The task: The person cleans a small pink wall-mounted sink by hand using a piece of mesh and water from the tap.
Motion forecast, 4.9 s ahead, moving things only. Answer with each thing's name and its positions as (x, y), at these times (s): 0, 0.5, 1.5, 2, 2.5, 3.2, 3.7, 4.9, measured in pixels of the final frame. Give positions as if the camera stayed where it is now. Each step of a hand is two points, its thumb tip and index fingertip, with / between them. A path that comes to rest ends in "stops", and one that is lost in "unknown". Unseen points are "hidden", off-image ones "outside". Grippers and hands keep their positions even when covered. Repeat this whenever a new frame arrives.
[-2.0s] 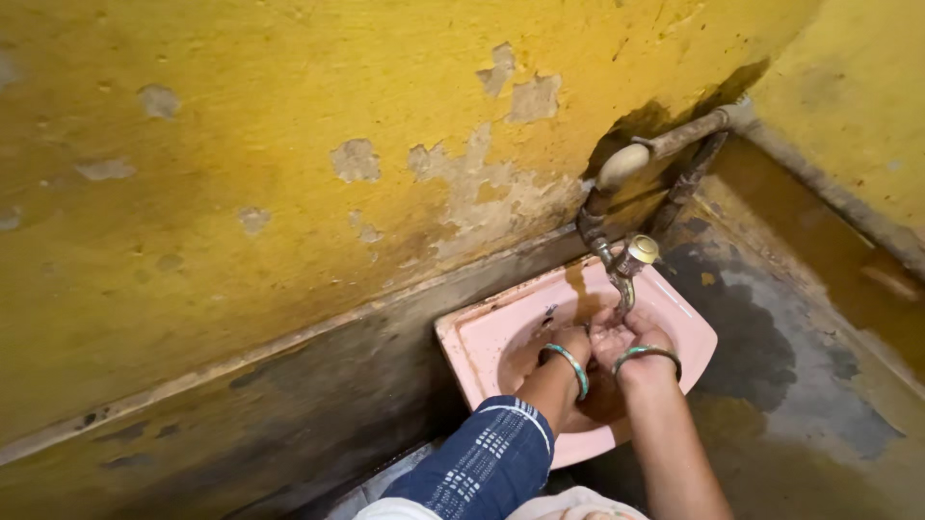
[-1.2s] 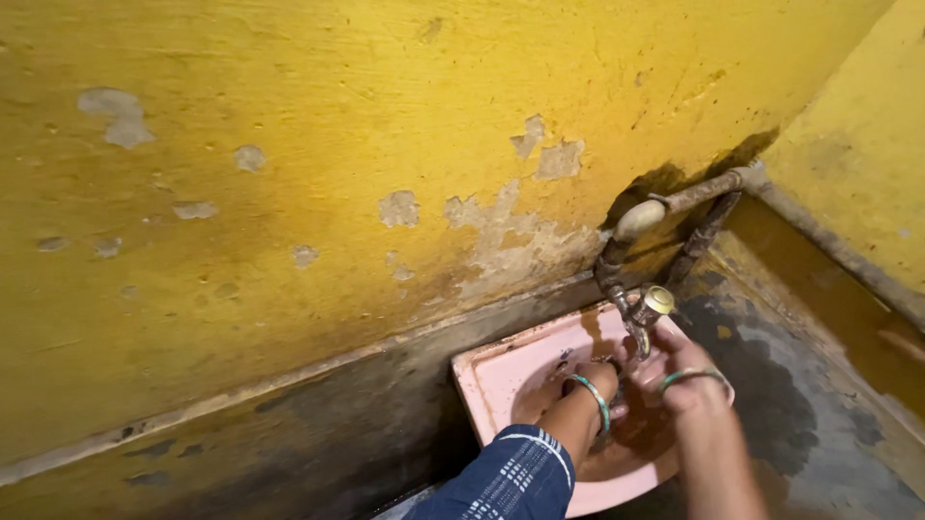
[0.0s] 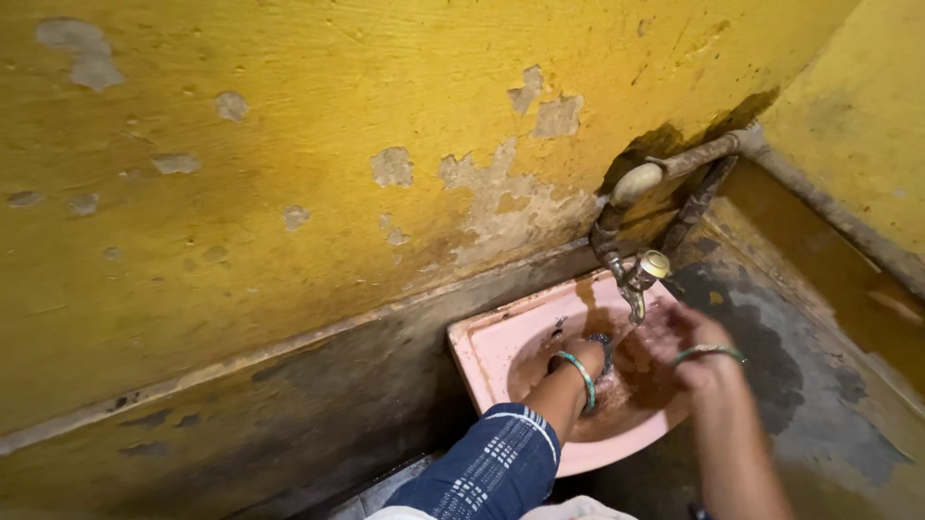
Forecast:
steel mesh scrubber: (603, 350) hidden hidden (623, 362) (615, 357) (635, 345) (654, 334) hidden
round metal tap knob: (653, 266) (653, 266) (653, 266) (678, 253) (669, 265) (655, 265) (668, 253) (646, 266)
left hand: (597, 347)/(603, 343) (584, 351)/(590, 348) (684, 285)/(640, 242) (696, 263)/(690, 251) (687, 273)/(683, 266) (700, 274)/(651, 227) (686, 259)/(675, 239) (666, 261)/(637, 263)
right hand: (675, 307)/(660, 305) (582, 322)/(568, 320) (639, 321)/(628, 320) (628, 321)/(615, 319) (624, 312)/(614, 321) (621, 310)/(610, 307) (682, 316)/(667, 311) (654, 304)/(645, 305)

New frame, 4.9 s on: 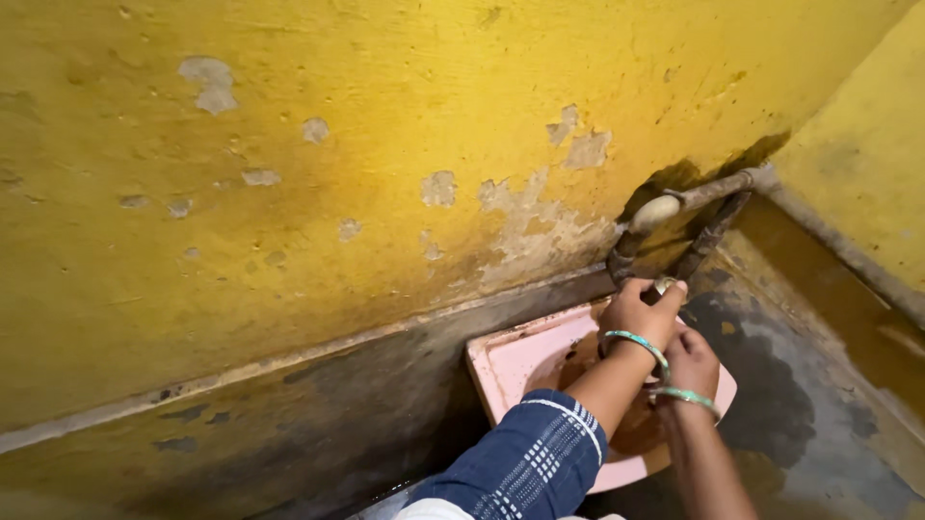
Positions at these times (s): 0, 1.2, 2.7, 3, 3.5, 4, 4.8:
left hand: (684, 285)/(653, 286) (685, 283)/(655, 285) (631, 318)/(649, 326) (615, 312)/(649, 322) (621, 306)/(645, 315) (626, 324)/(637, 322) (635, 323)/(639, 318)
right hand: (668, 327)/(658, 327) (655, 338)/(665, 320) (647, 335)/(663, 328) (645, 327)/(660, 328) (642, 329)/(662, 328) (670, 326)/(658, 322) (674, 326)/(653, 321)

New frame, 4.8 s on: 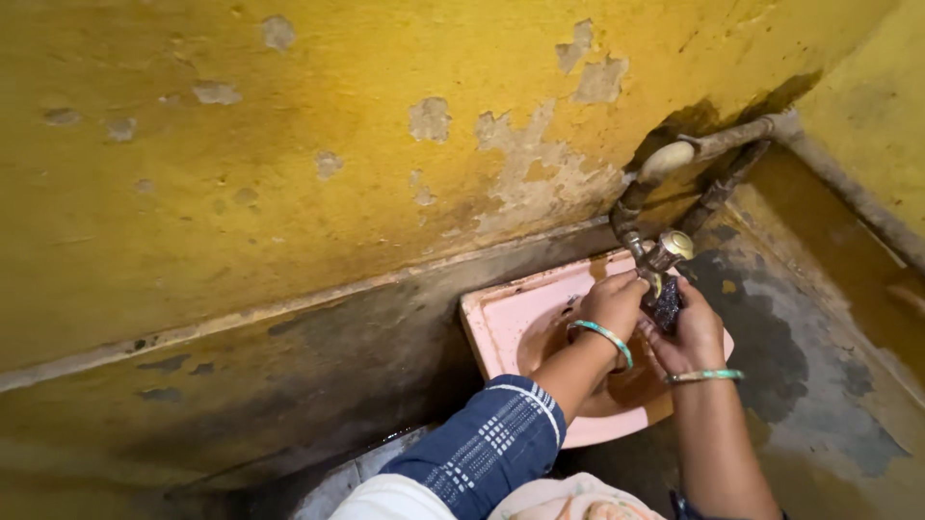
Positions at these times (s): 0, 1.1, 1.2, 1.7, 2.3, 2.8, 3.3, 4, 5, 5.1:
steel mesh scrubber: (663, 303) (677, 241) (684, 231) (694, 230) (678, 278) (666, 314) (695, 299) (632, 282) (647, 271) (654, 267)
left hand: (642, 282)/(646, 277) (671, 275)/(670, 244) (676, 273)/(671, 238) (685, 274)/(678, 239) (699, 262)/(671, 220) (705, 254)/(682, 230) (624, 278)/(617, 276) (628, 264)/(614, 254) (628, 256)/(636, 276) (635, 253)/(633, 275)
right hand: (683, 286)/(660, 281) (682, 248)/(687, 238) (694, 229)/(691, 228) (701, 220)/(698, 217) (682, 288)/(673, 280) (684, 287)/(667, 278) (702, 294)/(716, 292) (692, 251)/(705, 232) (663, 239)/(666, 227) (665, 237)/(668, 231)

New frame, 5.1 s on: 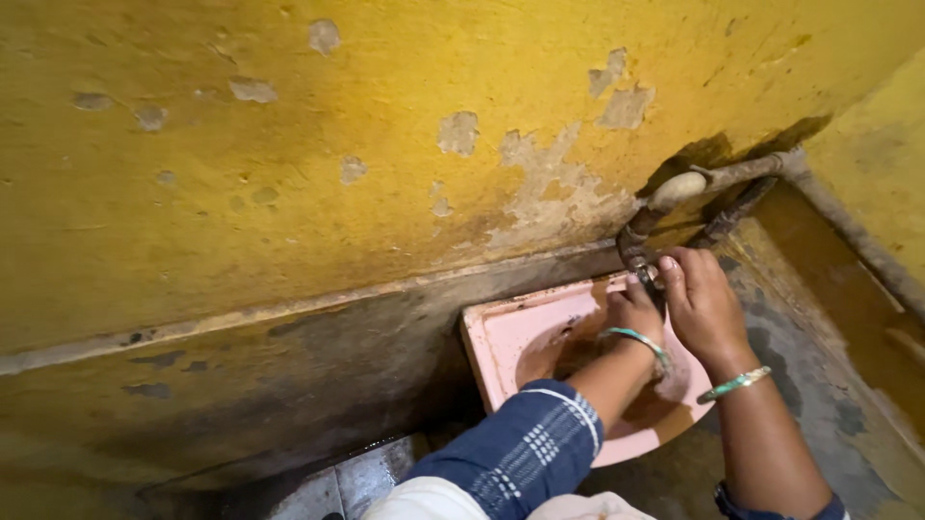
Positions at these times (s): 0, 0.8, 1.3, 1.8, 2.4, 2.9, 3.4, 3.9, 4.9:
steel mesh scrubber: (647, 290) (644, 290) (654, 294) (647, 288) (638, 288) (636, 285) hidden hidden (623, 289)
round metal tap knob: (664, 271) (677, 272) stops
left hand: (631, 276)/(626, 297) (641, 286)/(636, 307) (641, 282)/(637, 305) (644, 283)/(634, 305) (644, 284)/(628, 303) (642, 280)/(621, 298) (643, 275)/(621, 292) (640, 276)/(622, 292) (613, 271)/(607, 291)
right hand: (664, 262)/(667, 257) (682, 262)/(670, 253) (703, 257)/(666, 265) (698, 259)/(663, 253) (696, 255)/(658, 263) (694, 265)/(694, 236) (700, 265)/(687, 239) stops

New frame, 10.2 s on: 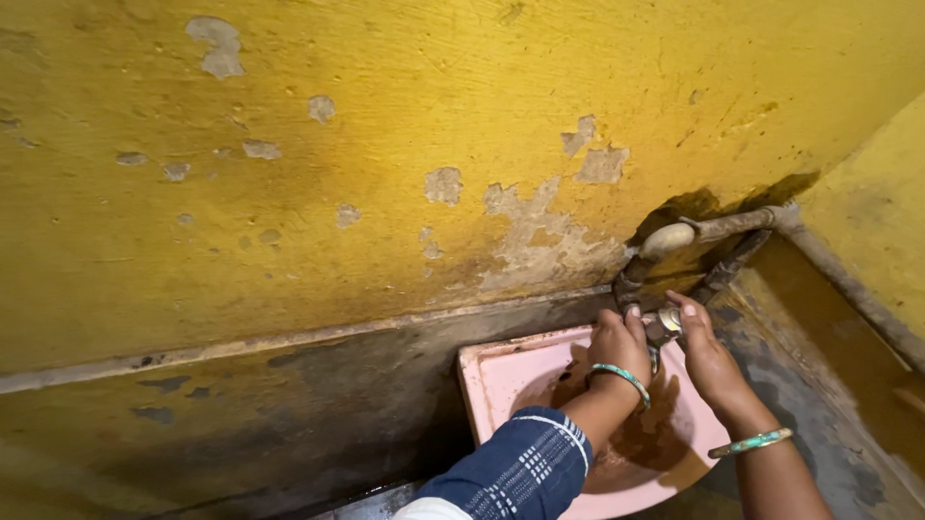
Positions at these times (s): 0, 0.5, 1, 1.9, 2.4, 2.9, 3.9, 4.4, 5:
steel mesh scrubber: hidden hidden hidden hidden (637, 340) (638, 376) (647, 385) (652, 390) hidden
left hand: (637, 308)/(619, 322) (635, 309)/(618, 325) (636, 316)/(619, 328) (636, 316)/(619, 328) (623, 311)/(617, 325) (614, 350)/(616, 368) (699, 300)/(644, 322) (625, 326)/(634, 346) (633, 349)/(645, 373)
right hand: (694, 309)/(669, 298) (692, 307)/(668, 296) (692, 309)/(668, 296) (692, 306)/(667, 294) (693, 305)/(668, 291) (658, 365)/(647, 373) (678, 356)/(672, 337) (665, 369)/(649, 368) (652, 320)/(678, 308)

